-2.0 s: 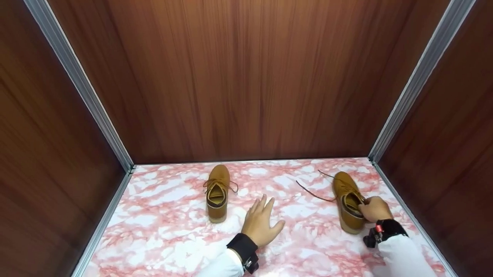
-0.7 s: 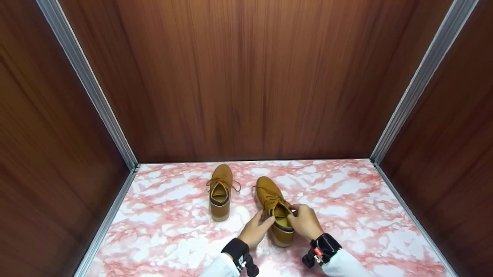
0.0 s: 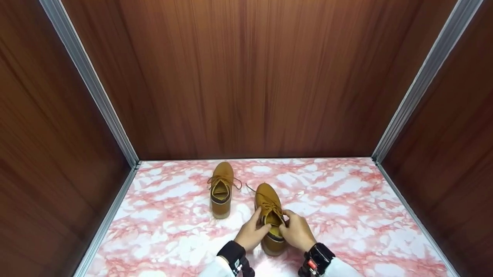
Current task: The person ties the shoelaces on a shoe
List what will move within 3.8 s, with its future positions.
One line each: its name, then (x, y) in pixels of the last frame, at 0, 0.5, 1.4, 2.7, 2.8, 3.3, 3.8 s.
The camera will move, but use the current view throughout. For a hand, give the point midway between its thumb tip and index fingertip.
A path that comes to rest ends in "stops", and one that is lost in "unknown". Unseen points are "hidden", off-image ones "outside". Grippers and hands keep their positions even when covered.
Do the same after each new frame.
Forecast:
brown shoelace: (269, 208) (271, 211) (271, 198) (289, 200) (289, 200) (288, 196) (284, 194)
left hand: (269, 212) (269, 215) (265, 204) (276, 185) (277, 186) (274, 196) (277, 195)
right hand: (284, 216) (284, 217) (287, 197) (306, 178) (307, 178) (302, 176) (292, 172)

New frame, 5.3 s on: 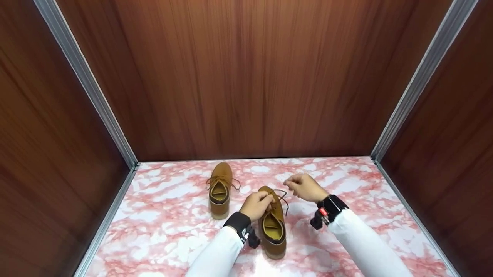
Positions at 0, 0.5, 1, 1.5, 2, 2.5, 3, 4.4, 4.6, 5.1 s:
brown shoelace: (280, 198) (281, 199) (279, 199) (277, 197) (276, 195) (276, 196) (272, 198) (269, 207) stops
left hand: (277, 197) (276, 197) (273, 194) (269, 192) (269, 192) (269, 195) (269, 195) (264, 208) stops
right hand: (289, 182) (290, 202) (290, 206) (292, 204) (295, 198) (291, 198) (283, 203) (289, 204) (285, 203) (279, 208)

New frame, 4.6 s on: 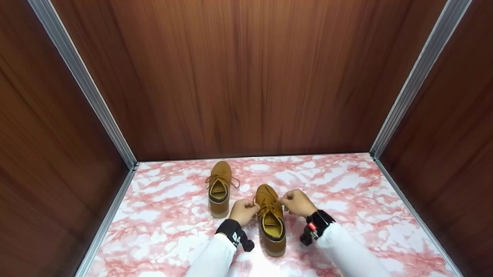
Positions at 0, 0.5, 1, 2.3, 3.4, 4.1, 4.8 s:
brown shoelace: (269, 205) (266, 206) (268, 204) (277, 196) (277, 201) (272, 201) (272, 206)
left hand: (263, 206) (263, 206) (262, 206) (264, 184) (255, 172) (258, 182) (251, 192)
right hand: (284, 200) (278, 206) (282, 196) (293, 172) (292, 172) (293, 168) (313, 176)

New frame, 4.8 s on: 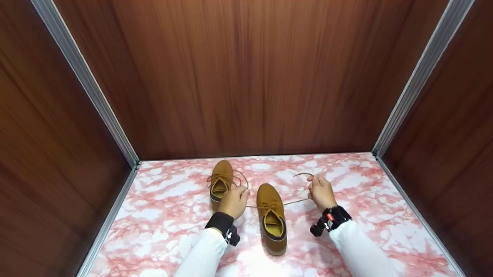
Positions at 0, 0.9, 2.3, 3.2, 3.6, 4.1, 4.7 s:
brown shoelace: (273, 205) (273, 209) (273, 209) (273, 208) (272, 208) (273, 206) (259, 206)
left hand: (252, 191) (247, 195) (247, 223) (254, 212) (255, 223) (254, 218) (250, 214)
right hand: (314, 176) (315, 183) (305, 190) (304, 191) (300, 186) (295, 182) (270, 182)

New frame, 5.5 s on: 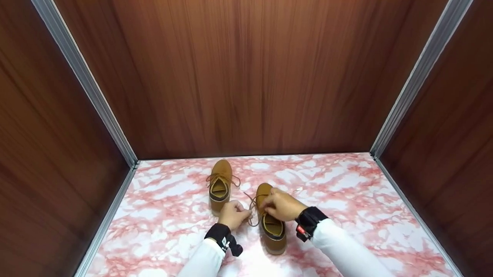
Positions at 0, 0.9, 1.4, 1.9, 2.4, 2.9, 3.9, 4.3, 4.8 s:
brown shoelace: (255, 204) (256, 202) (257, 198) (257, 199) (256, 200) (259, 201) (267, 207) stops
left hand: (250, 210) (252, 207) (256, 208) (258, 212) (252, 205) (254, 195) (280, 226) (271, 215) (265, 200)
right hand: (267, 206) (269, 207) (275, 202) (275, 204) (275, 202) (279, 201) (283, 199) (282, 200) (279, 199)

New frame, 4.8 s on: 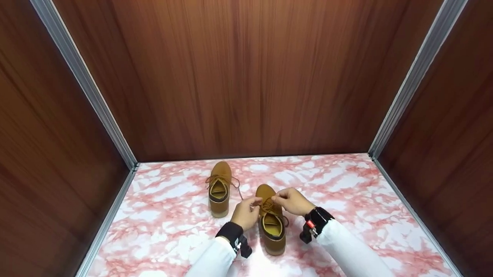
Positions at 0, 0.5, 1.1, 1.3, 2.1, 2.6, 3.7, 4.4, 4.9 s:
brown shoelace: (267, 205) (272, 207) (275, 212) (274, 211) (271, 210) stops
left hand: (264, 201) (272, 203) (272, 201) (270, 202) (266, 204) (266, 205) (267, 206) (269, 211) (269, 211)
right hand: (278, 199) (283, 196) (288, 212) (284, 214) (284, 211) (285, 210) (275, 204) (277, 203) (280, 203)

